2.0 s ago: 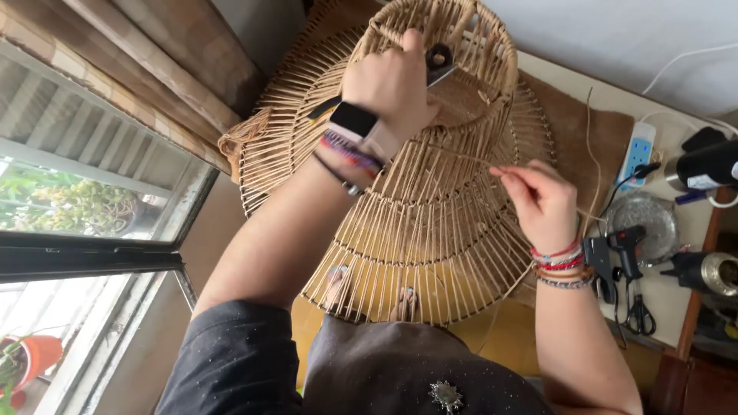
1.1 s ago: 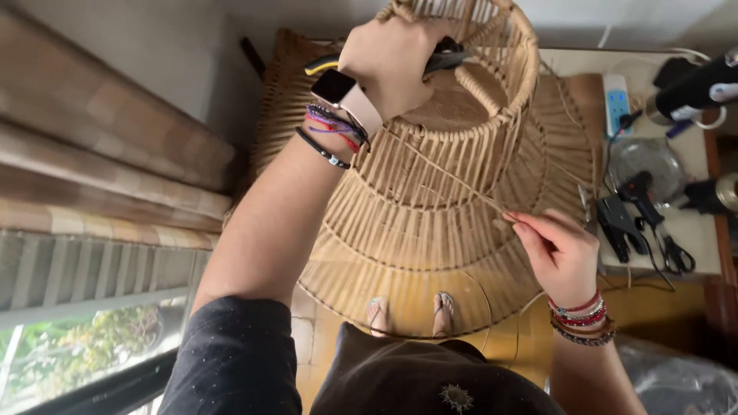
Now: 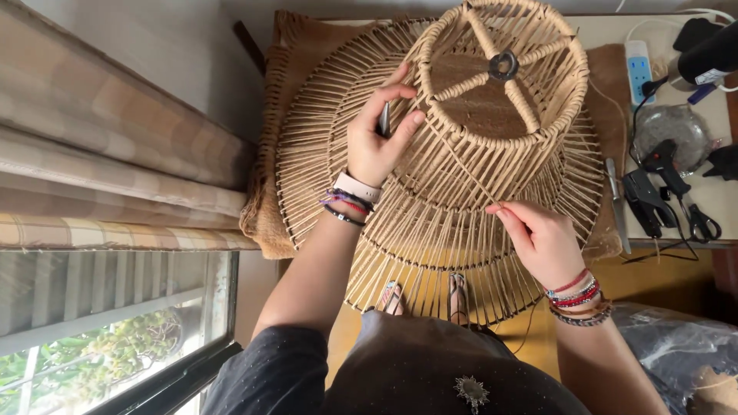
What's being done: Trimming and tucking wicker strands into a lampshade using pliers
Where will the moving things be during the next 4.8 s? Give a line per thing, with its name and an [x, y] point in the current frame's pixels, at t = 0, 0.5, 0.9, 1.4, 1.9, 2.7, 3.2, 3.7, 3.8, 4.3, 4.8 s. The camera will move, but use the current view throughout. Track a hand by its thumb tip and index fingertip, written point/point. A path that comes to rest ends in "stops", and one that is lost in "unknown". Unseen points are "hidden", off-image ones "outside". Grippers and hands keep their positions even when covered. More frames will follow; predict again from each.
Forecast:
yellow and black needle-nose pliers: [384, 120] [382, 122] [418, 197] [457, 261] [494, 307] [457, 299] [416, 301] [367, 281] [321, 259] [371, 269] [433, 290]
long thin wicker strand: [473, 179] [475, 182] [506, 200] [535, 259] [507, 280] [466, 282] [453, 286] [441, 269] [459, 247] [436, 265] [444, 276]
left hand: [423, 110]/[416, 91] [423, 121]/[401, 69] [447, 183]/[451, 158] [460, 255]/[469, 240] [484, 291]/[492, 274] [426, 301]/[434, 281] [393, 292]/[424, 280] [379, 299]/[376, 286] [340, 259]/[329, 270] [363, 260]/[367, 262] [420, 276]/[426, 270]
right hand: [502, 214]/[493, 213] [508, 213]/[494, 210] [549, 229]/[542, 223] [586, 258]/[588, 257] [517, 285]/[513, 277] [486, 290]/[483, 277] [488, 297]/[489, 285] [500, 284]/[499, 275] [526, 275]/[529, 264] [479, 281]/[482, 273] [459, 280]/[460, 272]

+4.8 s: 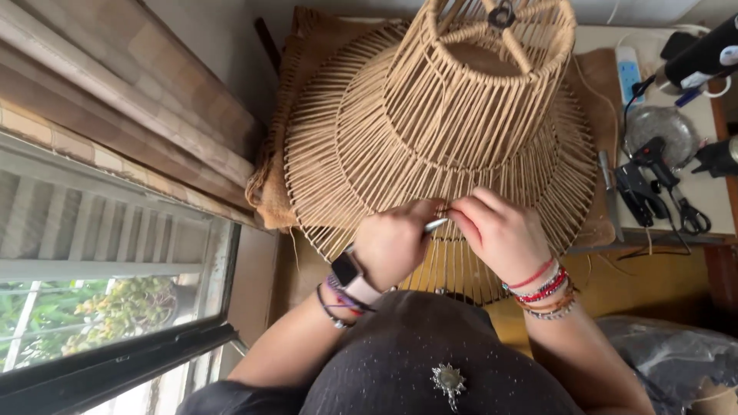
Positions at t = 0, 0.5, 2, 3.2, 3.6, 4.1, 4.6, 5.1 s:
yellow and black needle-nose pliers: [431, 226] [417, 200] [466, 185] [481, 185] [463, 169] [458, 170] [461, 160] [511, 204]
long thin wicker strand: [443, 211] [469, 187] [511, 140] [427, 118] [426, 102] [430, 104] [445, 98] [476, 149]
left hand: [420, 211]/[426, 208] [425, 209]/[429, 203] [476, 167]/[477, 164] [389, 142]/[395, 133] [390, 125]/[394, 118] [400, 123]/[398, 122] [423, 114]/[423, 116] [445, 143]/[450, 133]
right hand: [456, 213]/[458, 208] [501, 204]/[504, 197] [560, 98]/[563, 65] [475, 226]/[456, 212] [458, 208]/[439, 186] [455, 208]/[439, 182] [462, 203]/[438, 181] [514, 233]/[524, 207]

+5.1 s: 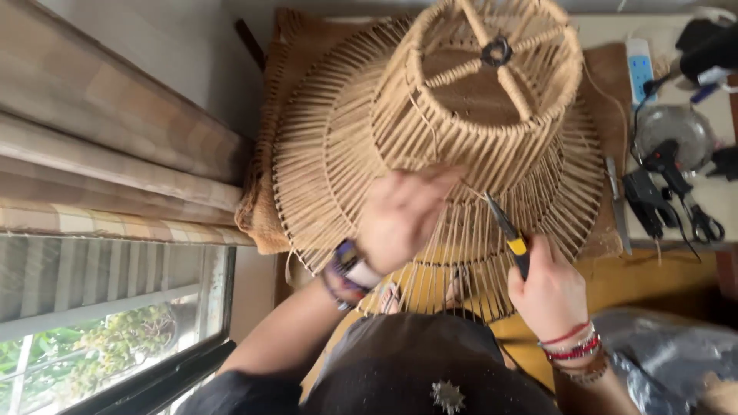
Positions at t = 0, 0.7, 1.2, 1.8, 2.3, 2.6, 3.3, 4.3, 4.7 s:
yellow and black needle-nose pliers: [513, 237] [492, 203] [519, 208] [548, 201] [549, 183] [566, 199] [555, 166] [566, 159] [614, 159]
long thin wicker strand: [473, 189] [456, 166] [480, 174] [509, 176] [509, 169] [530, 173] [517, 160] [525, 152] [559, 149]
left hand: [438, 198]/[442, 185] [457, 174]/[440, 176] [476, 181]/[465, 185] [519, 183]/[505, 184] [513, 176]/[500, 178] [535, 178]/[524, 180] [532, 169]/[516, 176] [546, 159]/[532, 172] [594, 164]/[580, 163]
right hand: [516, 269]/[527, 242] [498, 239]/[496, 233] [525, 243]/[515, 237] [551, 232]/[551, 220] [560, 219]/[559, 207] [571, 233]/[562, 213] [577, 195]/[570, 177] [591, 182]/[574, 181] [629, 171]/[616, 158]

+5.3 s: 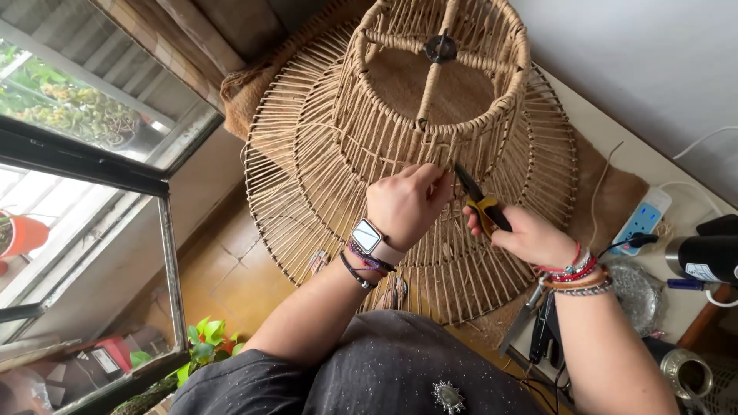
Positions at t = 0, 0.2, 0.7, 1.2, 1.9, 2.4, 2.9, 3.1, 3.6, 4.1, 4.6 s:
woven wicker lampshade: [417, 152] [417, 152] [417, 152] [417, 152] [405, 164] [397, 164] [392, 165] [389, 166] [387, 163] [388, 166] [392, 168]
yellow and black needle-nose pliers: [482, 203] [485, 196] [496, 247] [389, 159] [348, 117] [329, 149] [321, 164] [315, 166] [314, 163] [296, 178] [311, 188]
long thin wicker strand: [445, 153] [445, 155] [470, 180] [442, 175] [399, 180] [432, 232] [401, 210] [473, 237] [455, 223] [388, 205] [432, 221]
left hand: [448, 183]/[439, 186] [445, 180]/[437, 181] [481, 239]/[495, 202] [410, 156]/[411, 116] [351, 124]/[370, 104] [337, 136]/[361, 137] [326, 160]/[358, 132] [329, 162]/[355, 133] [319, 168]/[352, 124] [300, 172]/[335, 131] [303, 166]/[342, 133]
right hand: [494, 239]/[470, 232] [498, 226]/[480, 211] [490, 268]/[497, 227] [462, 187]/[483, 173] [406, 185]/[416, 188] [445, 263]/[456, 273] [414, 222]/[417, 234] [509, 269]/[491, 276] [475, 255]/[465, 262] [417, 230]/[411, 221] [454, 248]/[445, 239]

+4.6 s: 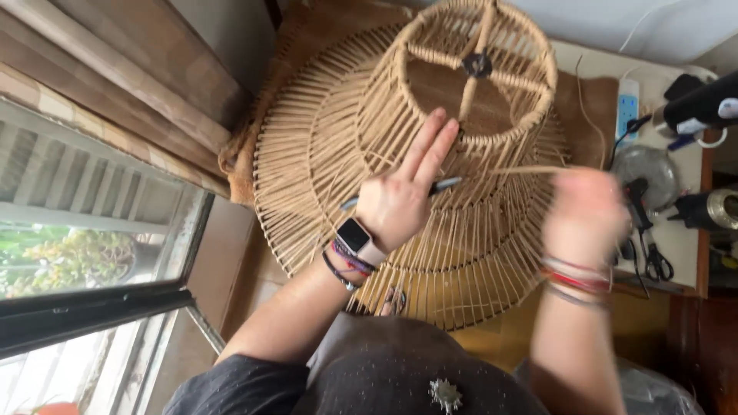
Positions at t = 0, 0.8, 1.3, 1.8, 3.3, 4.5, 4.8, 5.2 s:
yellow and black needle-nose pliers: [434, 188] [429, 184] [432, 183] [432, 180] [432, 178] [369, 173] [374, 170] [357, 153]
long thin wicker strand: [528, 169] [553, 164] [517, 166] [469, 171] [468, 175] [450, 170] [450, 174] [444, 171]
left hand: [407, 176]/[452, 124] [410, 176]/[451, 124] [409, 181]/[457, 117] [415, 175]/[452, 124] [423, 178]/[458, 122] [389, 127]/[394, 126] [396, 124]/[395, 122] [390, 135]/[391, 138]
right hand: [563, 181]/[550, 178] [622, 173]/[610, 170] [550, 169]/[556, 168] [502, 174]/[504, 174] [494, 178]/[499, 176] [497, 172]/[509, 173] [495, 180]/[503, 180] [504, 178]/[498, 183]

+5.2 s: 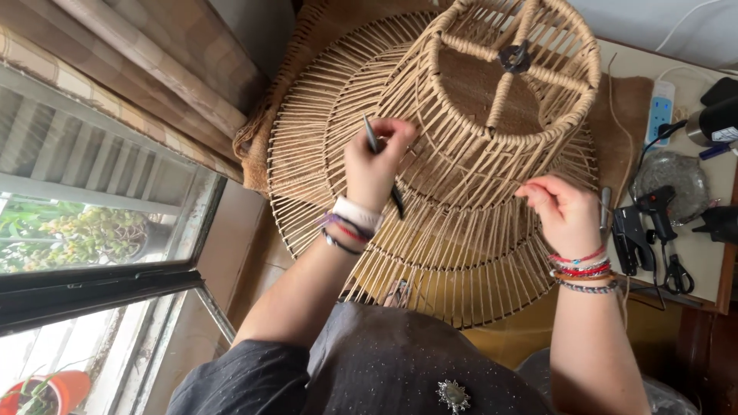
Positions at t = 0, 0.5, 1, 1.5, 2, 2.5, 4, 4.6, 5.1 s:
yellow and black needle-nose pliers: [378, 150] [435, 176] [399, 177] [394, 200] [402, 189] [428, 226] [456, 169] [454, 174] [460, 178]
long thin wicker strand: [467, 173] [494, 179] [489, 178] [484, 172] [492, 170] [498, 168] [512, 162] stops
left hand: [415, 133]/[415, 135] [446, 161]/[443, 160] [422, 169]/[433, 153] [409, 177]/[416, 137] [418, 178]/[426, 113] [444, 206]/[451, 159] [483, 148]/[498, 126] [487, 156]/[493, 148] [488, 158]/[481, 156]
right hand: [530, 184]/[523, 188] [529, 182]/[535, 181] [532, 183]/[525, 188] [522, 181]/[529, 183] [533, 170]/[526, 180] [549, 170]/[546, 171] [546, 164]/[538, 184] [541, 166]/[537, 185] [540, 165]/[535, 180]

